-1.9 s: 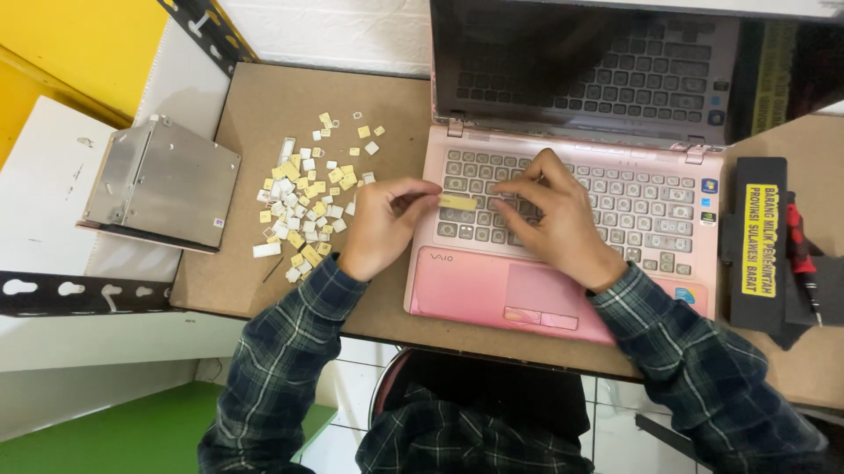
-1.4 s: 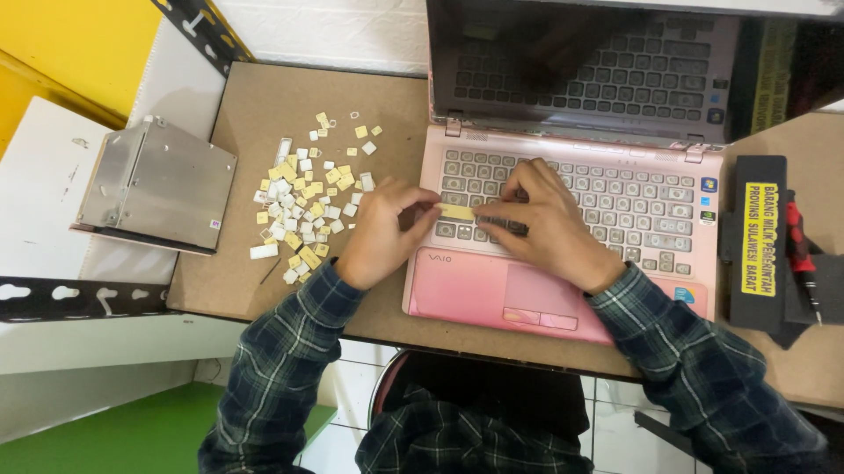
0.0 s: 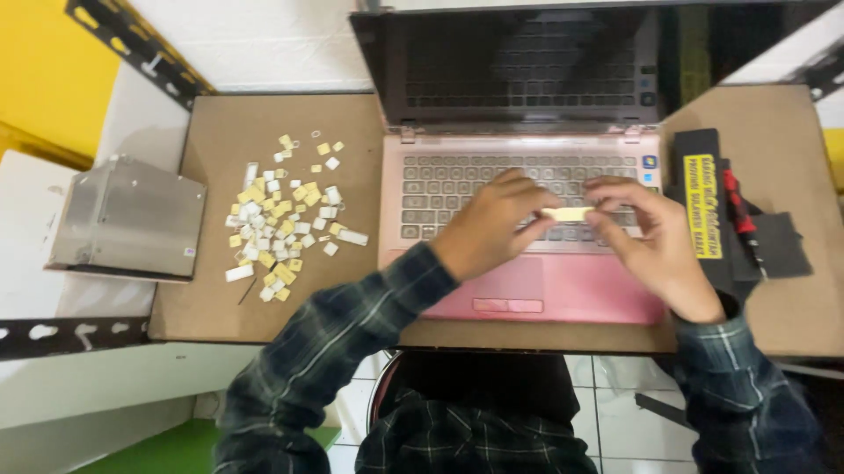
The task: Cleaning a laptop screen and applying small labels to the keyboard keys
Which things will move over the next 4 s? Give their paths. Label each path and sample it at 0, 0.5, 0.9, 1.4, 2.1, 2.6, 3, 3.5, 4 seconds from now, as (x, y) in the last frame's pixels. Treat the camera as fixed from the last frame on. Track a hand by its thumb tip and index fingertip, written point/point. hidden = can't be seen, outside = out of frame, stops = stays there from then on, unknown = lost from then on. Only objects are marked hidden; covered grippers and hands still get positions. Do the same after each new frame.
long pale yellow keycap: (568, 213) (624, 216) (622, 215) stops
left hand: (557, 225)/(556, 211) (614, 225)/(613, 209) (611, 225)/(611, 211) (615, 220)/(608, 216) (612, 250)/(602, 214) (606, 247)/(609, 219) (601, 235)/(608, 221) (596, 236)/(607, 219) (589, 241)/(603, 220)
right hand: (588, 218)/(584, 199) (640, 227)/(645, 210) (644, 225)/(642, 206) (645, 223)/(639, 208) (635, 228)/(638, 215) (623, 243)/(624, 218) stops

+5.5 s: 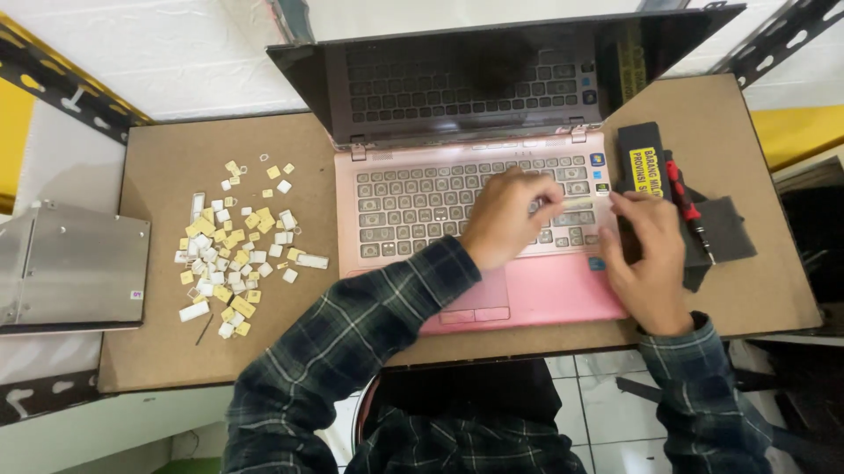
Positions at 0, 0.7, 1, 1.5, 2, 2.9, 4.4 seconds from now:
long pale yellow keycap: (575, 204) (577, 251) (567, 186) (526, 159) (557, 200) (579, 214) (573, 215)
left hand: (562, 208)/(556, 207) (545, 243)/(543, 251) (552, 202)/(553, 187) (515, 172)/(521, 157) (545, 202)/(549, 200) (572, 224)/(566, 219) (556, 247)/(562, 227)
right hand: (609, 228)/(612, 196) (595, 139)/(606, 119) (610, 143)/(620, 114) (568, 235)/(565, 223) (617, 216)/(607, 201) (599, 219)/(594, 205) (583, 253)/(581, 217)

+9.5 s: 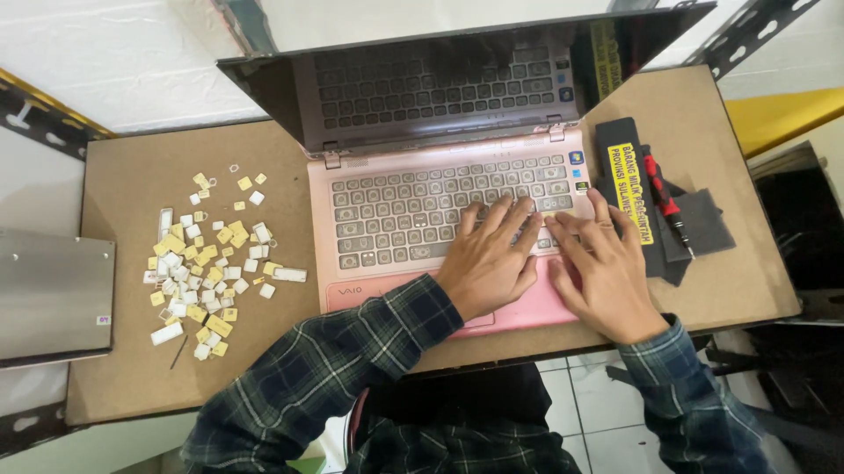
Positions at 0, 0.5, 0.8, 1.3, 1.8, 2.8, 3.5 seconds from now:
right hand: (552, 259)/(545, 223) (551, 260)/(546, 223) (550, 261)/(547, 223) (553, 263)/(548, 221) (551, 264)/(546, 220) (554, 251)/(543, 224) (558, 227)/(555, 202)

